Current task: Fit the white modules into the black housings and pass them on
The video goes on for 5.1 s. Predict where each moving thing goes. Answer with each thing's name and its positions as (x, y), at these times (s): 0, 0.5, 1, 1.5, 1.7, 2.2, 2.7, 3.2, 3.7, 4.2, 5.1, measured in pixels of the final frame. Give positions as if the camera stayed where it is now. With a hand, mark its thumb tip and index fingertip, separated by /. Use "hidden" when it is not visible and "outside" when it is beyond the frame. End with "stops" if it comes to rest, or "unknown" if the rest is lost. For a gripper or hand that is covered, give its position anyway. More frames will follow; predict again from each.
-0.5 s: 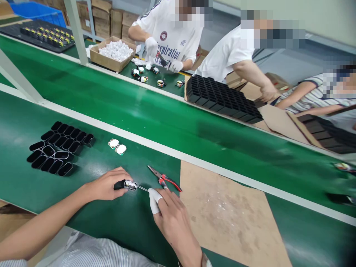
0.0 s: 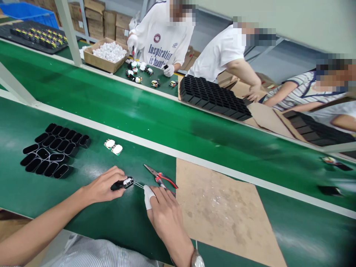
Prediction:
left hand: (123, 186)/(128, 180) (123, 188)/(122, 184) (128, 187)/(122, 182) (128, 187)/(121, 184) (128, 188)/(121, 184) (127, 187)/(123, 183) (127, 187)/(123, 183) (127, 188)/(125, 182) (126, 187)/(130, 180) stops
right hand: (156, 199)/(146, 194) (153, 198)/(144, 194) (151, 197)/(144, 197) (150, 194)/(142, 193) (149, 193)/(142, 193) (150, 199)/(140, 199) (152, 196)/(145, 199) (153, 196)/(144, 188) (151, 196)/(143, 192) (148, 196)/(144, 188) (137, 190)/(131, 184)

